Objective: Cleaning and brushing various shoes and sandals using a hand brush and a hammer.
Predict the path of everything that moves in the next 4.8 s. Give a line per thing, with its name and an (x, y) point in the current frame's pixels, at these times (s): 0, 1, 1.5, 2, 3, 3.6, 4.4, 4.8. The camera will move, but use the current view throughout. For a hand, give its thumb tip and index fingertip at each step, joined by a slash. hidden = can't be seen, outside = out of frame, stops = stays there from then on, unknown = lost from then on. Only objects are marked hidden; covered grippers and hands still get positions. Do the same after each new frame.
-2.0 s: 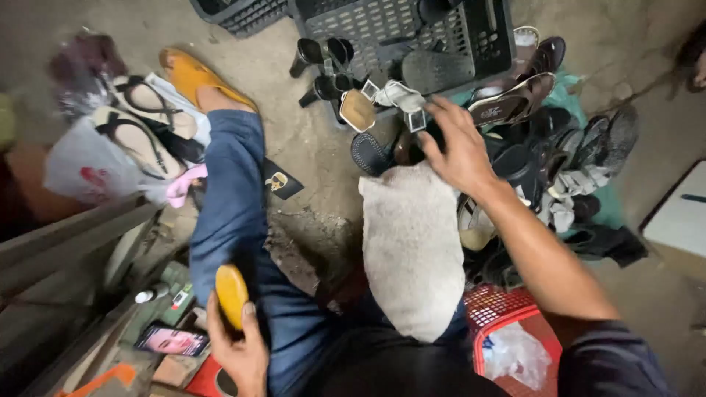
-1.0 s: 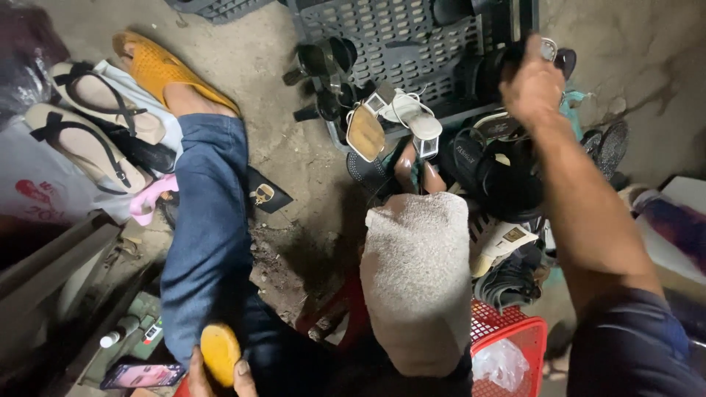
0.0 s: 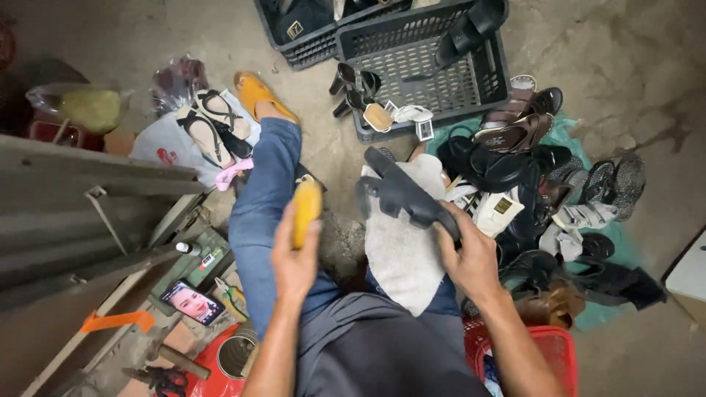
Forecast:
yellow wooden shoe brush: (306, 213) (396, 206) (409, 218) (388, 207) (402, 203) (432, 248) (428, 229) (429, 229)
black strapped sandal: (410, 196) (425, 215) (426, 214) (440, 214) (435, 207) (422, 195) (423, 201) (436, 187)
left hand: (315, 222)/(293, 202) (393, 227)/(386, 206) (405, 241)/(404, 207) (390, 230)/(383, 204) (402, 225)/(401, 195) (431, 272)/(428, 257) (423, 251)/(421, 215) (429, 254)/(413, 227)
right hand: (436, 224)/(440, 200) (450, 249)/(448, 220) (452, 245)/(448, 216) (473, 238)/(469, 220) (467, 225)/(459, 210) (466, 230)/(459, 212) (468, 240)/(466, 213) (468, 235)/(464, 234)

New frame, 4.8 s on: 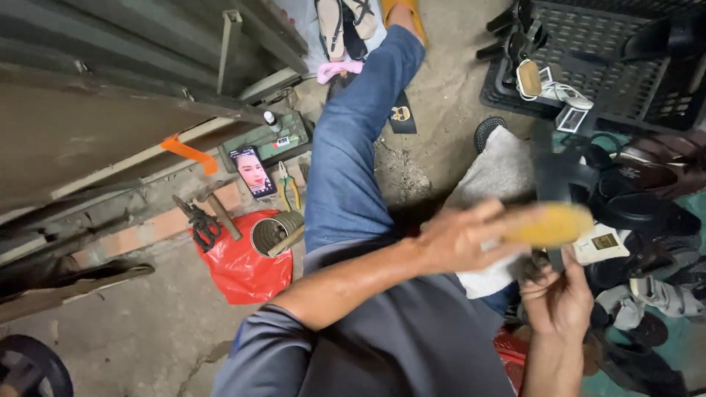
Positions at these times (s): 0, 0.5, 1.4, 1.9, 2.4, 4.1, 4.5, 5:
yellow wooden shoe brush: (543, 226) (502, 166) (531, 216) (544, 211) (544, 206) (252, 216) (295, 216) (320, 249)
black strapped sandal: (560, 187) (541, 226) (553, 243) (606, 224) (617, 212) (628, 217) (594, 228) (586, 229)
left hand: (522, 249)/(529, 215) (487, 194)/(490, 168) (483, 236)/(501, 211) (509, 230)/(542, 202) (532, 235)/(512, 195) (271, 254)/(274, 251) (295, 239)/(278, 239) (280, 259)/(275, 261)
right hand: (563, 252)/(558, 249) (560, 280)/(552, 265) (617, 273)/(627, 264) (676, 258)/(658, 201) (705, 236)/(666, 177) outside (662, 258)/(674, 254) (646, 261)/(651, 260)

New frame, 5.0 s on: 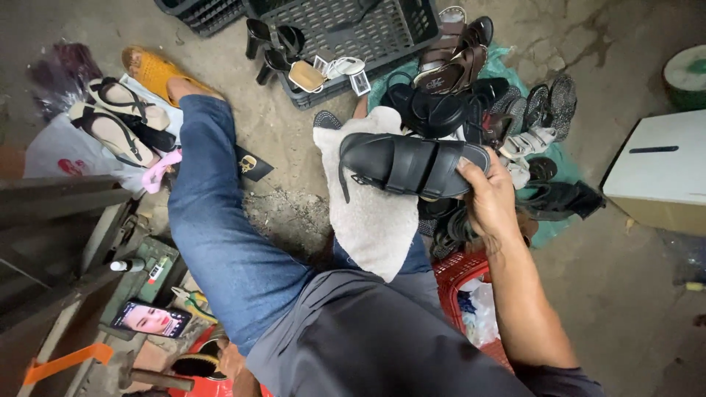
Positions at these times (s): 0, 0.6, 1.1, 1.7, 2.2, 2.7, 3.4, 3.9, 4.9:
black strapped sandal: (414, 165) (407, 161) (406, 166) (367, 180) (383, 184) (396, 185) (401, 183) (407, 167) (395, 148)
rubber mallet with wooden handle: hidden hidden (146, 276) (365, 212) (363, 206) (313, 180) (284, 180) (297, 178) (334, 210)
left hand: (245, 367)/(243, 371) (232, 366)/(232, 340) (197, 321)/(192, 328) (357, 243)/(356, 215) (349, 242)/(344, 214) (302, 213)/(296, 189) (285, 202)/(288, 176) (289, 194)/(297, 174) (329, 233)/(339, 214)
right hand: (461, 159)/(464, 155) (461, 154)/(449, 157) (460, 172)/(453, 154) (410, 202)/(406, 179) (420, 200)/(417, 178) (440, 202)/(436, 180) (451, 200)/(444, 184) (449, 192)/(445, 182) (403, 196)/(408, 178)

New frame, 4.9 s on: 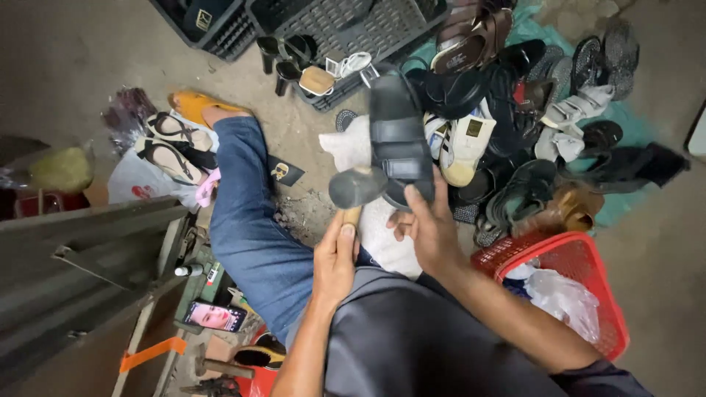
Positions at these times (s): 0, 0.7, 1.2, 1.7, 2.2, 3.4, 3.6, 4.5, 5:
black strapped sandal: (399, 138) (388, 146) (412, 144) (421, 154) (410, 178) (397, 151) (391, 149) (398, 155) (404, 166)
rubber mallet with wooden handle: (353, 206) (332, 213) (326, 203) (338, 209) (333, 207) (330, 216) (337, 223) (362, 234) (314, 212)
left hand: (345, 230)/(354, 210) (332, 232)/(326, 208) (320, 221)/(319, 204) (335, 228)/(324, 208) (330, 228)/(320, 210) (332, 236)/(330, 216) (344, 239)/(353, 251) (358, 251)/(358, 234) (309, 230)/(306, 199)
right hand: (410, 185)/(420, 166) (400, 87)/(407, 78) (456, 100)/(456, 107) (475, 137)/(478, 141) (440, 195)/(434, 189) (406, 177)/(397, 185) (406, 177)/(398, 187) (414, 186)/(410, 187) (437, 205)/(441, 165)

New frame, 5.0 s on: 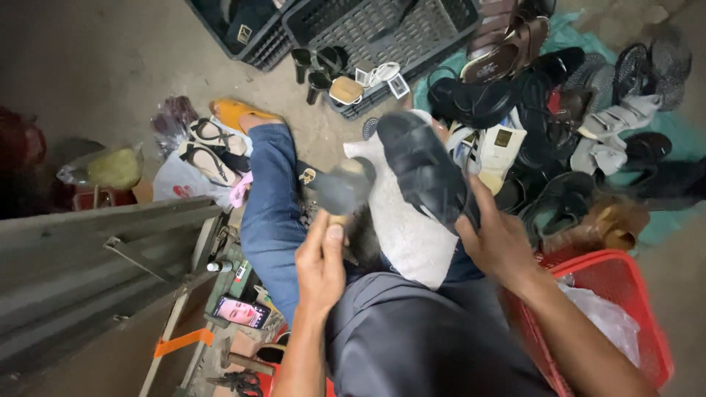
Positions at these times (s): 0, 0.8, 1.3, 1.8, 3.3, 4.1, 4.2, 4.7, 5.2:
black strapped sandal: (426, 169) (395, 169) (380, 169) (439, 188) (369, 178) (429, 169) (432, 173) stops
rubber mallet with wooden handle: (336, 212) (364, 201) (387, 208) (360, 184) (282, 203) (349, 192) (347, 189) (310, 171) (315, 214)
left hand: (331, 228)/(329, 199) (360, 226)/(352, 201) (377, 231)/(373, 203) (351, 209)/(345, 185) (287, 230)/(296, 208) (351, 216)/(339, 187) (347, 212)/(334, 183) (316, 189)/(311, 172) (325, 216)/(320, 210)
right hand: (459, 208)/(464, 168) (418, 185)/(420, 169) (425, 186)/(423, 170) (465, 208)/(468, 183) (375, 160)/(375, 137) (474, 188)/(464, 164) (474, 185)/(464, 162) (482, 192)/(484, 162) (486, 196)/(482, 159)

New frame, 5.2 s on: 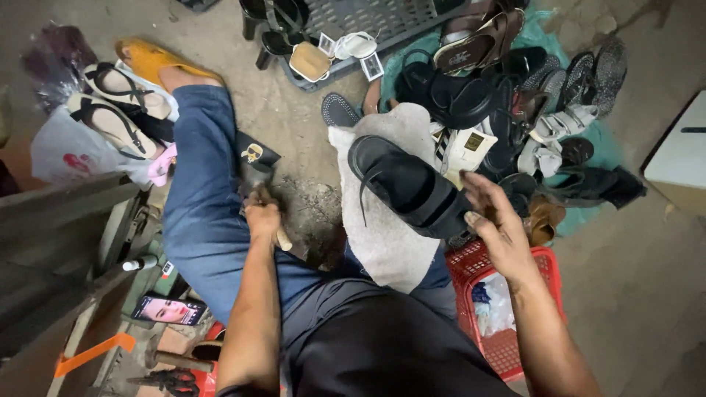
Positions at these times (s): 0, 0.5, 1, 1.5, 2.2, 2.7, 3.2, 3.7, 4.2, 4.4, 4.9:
yellow wooden shoe brush: (207, 352) (207, 352) (207, 352) (232, 346) (167, 292) (436, 248) (329, 187) (402, 219) (338, 202) (335, 185) (329, 183)
black strapped sandal: (410, 187) (408, 182) (410, 170) (402, 172) (415, 171) (382, 178) (393, 197) (379, 180) (415, 203) (419, 201) (376, 174)
rubber mallet with wooden handle: (264, 198) (269, 178) (275, 191) stops
left hand: (276, 201)/(270, 193) (289, 211)/(287, 207) (184, 300)/(173, 293) (252, 336)/(222, 356) (196, 295)/(151, 302) (404, 274)/(393, 228) (346, 225)/(323, 193) (371, 243)/(364, 208) (343, 233)/(323, 192) (347, 221)/(324, 182) (343, 212)/(315, 174)
right hand: (467, 217)/(467, 176) (423, 226)/(439, 164) (449, 190)/(447, 160) (437, 193)/(438, 163) (471, 188)/(470, 175) (436, 219)/(430, 199) (436, 227)/(431, 202) (437, 225)/(436, 201) (461, 227)/(454, 202) (468, 241)/(462, 203) (371, 193)/(385, 160)

